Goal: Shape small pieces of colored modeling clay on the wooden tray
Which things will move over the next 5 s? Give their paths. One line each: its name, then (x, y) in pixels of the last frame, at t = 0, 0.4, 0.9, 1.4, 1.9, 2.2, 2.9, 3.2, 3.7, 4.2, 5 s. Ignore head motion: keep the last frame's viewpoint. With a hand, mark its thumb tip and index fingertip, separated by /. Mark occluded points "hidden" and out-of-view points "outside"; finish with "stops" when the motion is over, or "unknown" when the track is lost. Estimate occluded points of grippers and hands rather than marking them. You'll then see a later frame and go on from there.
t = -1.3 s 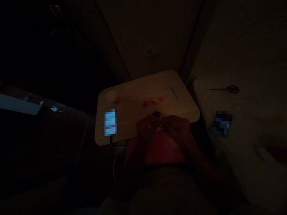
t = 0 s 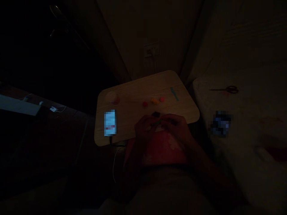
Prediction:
green clay piece: (158, 122) (160, 120) (158, 121) (158, 121) (158, 121) (159, 121) (159, 123) (158, 123) (158, 123) (151, 117) (109, 94)
left hand: (160, 122)/(159, 121) (162, 123)/(161, 120) (161, 123)/(160, 122) (160, 121)/(158, 119) (162, 123)/(163, 118) (163, 123)/(162, 118) (159, 121)/(158, 121) (159, 121)/(158, 122) (161, 122)/(158, 123) (149, 117)/(148, 115) (105, 94)/(107, 91)
right hand: (160, 123)/(160, 119) (161, 122)/(162, 118) (161, 122)/(161, 120) (160, 122)/(160, 119) (162, 121)/(161, 119) (163, 121)/(162, 121) (161, 123)/(159, 120) (161, 124)/(158, 121) (163, 123)/(158, 121) (167, 119)/(163, 119) (173, 117)/(169, 117)

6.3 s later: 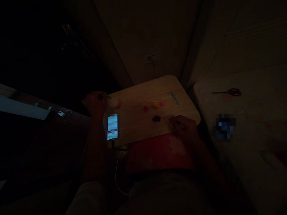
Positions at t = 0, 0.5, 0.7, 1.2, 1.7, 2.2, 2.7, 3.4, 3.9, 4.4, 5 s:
green clay piece: (108, 97) (144, 108) (160, 117) (162, 123) (162, 124) (160, 125) (161, 122) (162, 126) (161, 127) (158, 125) (165, 109)
dark purple clay piece: (157, 119) (157, 119) (157, 119) (157, 119) (157, 119) (157, 119) (157, 119) (157, 119) (157, 119) (157, 119) (147, 115)
left hand: (106, 97)/(106, 95) (142, 110)/(137, 107) (161, 121)/(156, 119) (165, 126)/(160, 124) (161, 125)/(159, 124) (160, 124)/(158, 123) (160, 123)/(157, 119) (163, 126)/(161, 124) (162, 128)/(159, 124) (156, 127)/(154, 125) (150, 118)/(147, 114)
right hand: (173, 122)/(169, 122) (167, 120)/(164, 117) (165, 120)/(164, 117) (165, 122)/(163, 118) (163, 126)/(160, 123) (162, 126)/(159, 126) (163, 127)/(162, 122) (164, 129)/(161, 125) (161, 130)/(158, 124) (159, 128)/(158, 125) (164, 111)/(165, 110)

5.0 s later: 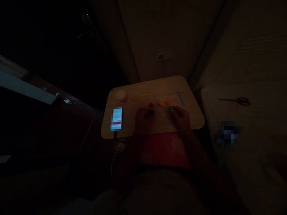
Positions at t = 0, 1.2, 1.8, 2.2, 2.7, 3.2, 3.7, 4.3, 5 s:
green clay piece: (170, 108) (169, 115) (165, 119) (164, 120) (165, 116) (166, 120) stops
left hand: (153, 115)/(151, 111) (171, 122)/(172, 112) (169, 121)/(169, 118) (169, 121)/(170, 118) (167, 119)/(167, 117) (167, 118)/(166, 122) (166, 118)/(165, 120) (167, 119)/(167, 121) (167, 121)/(160, 126)
right hand: (169, 110)/(170, 109) (167, 117)/(165, 118) (167, 118)/(164, 122) (165, 120)/(162, 122) (166, 118)/(162, 117) (166, 119)/(168, 126) (164, 120)/(166, 124) (166, 120)/(167, 123) (165, 123)/(168, 128)

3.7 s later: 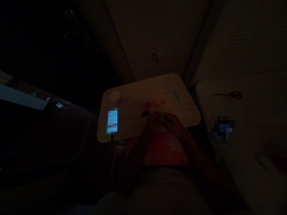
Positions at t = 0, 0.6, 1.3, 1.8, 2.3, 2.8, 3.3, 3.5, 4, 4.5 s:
left hand: (162, 117)/(162, 119) (164, 118)/(164, 120) (164, 120)/(157, 126) (164, 118)/(161, 123) (164, 119)/(159, 122) (164, 119)/(161, 123) (161, 117)/(158, 124) (161, 115)/(159, 122) (165, 119)/(162, 124) (166, 120)/(159, 126)

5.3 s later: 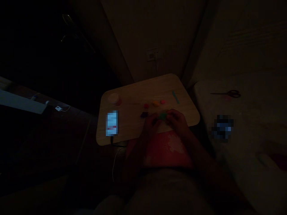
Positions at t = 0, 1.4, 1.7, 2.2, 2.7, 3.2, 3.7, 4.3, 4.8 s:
left hand: (163, 119)/(157, 123) (164, 120)/(160, 120) (163, 119)/(160, 119) (162, 118)/(159, 118) (162, 118)/(161, 119) (162, 118)/(162, 121) (163, 119)/(160, 118) (165, 120)/(161, 124) (165, 120)/(162, 123)
right hand: (166, 115)/(167, 116) (162, 120)/(163, 118) (162, 119)/(163, 119) (163, 119)/(164, 118) (163, 120)/(163, 119) (161, 121)/(162, 120) (164, 117)/(165, 117) stops

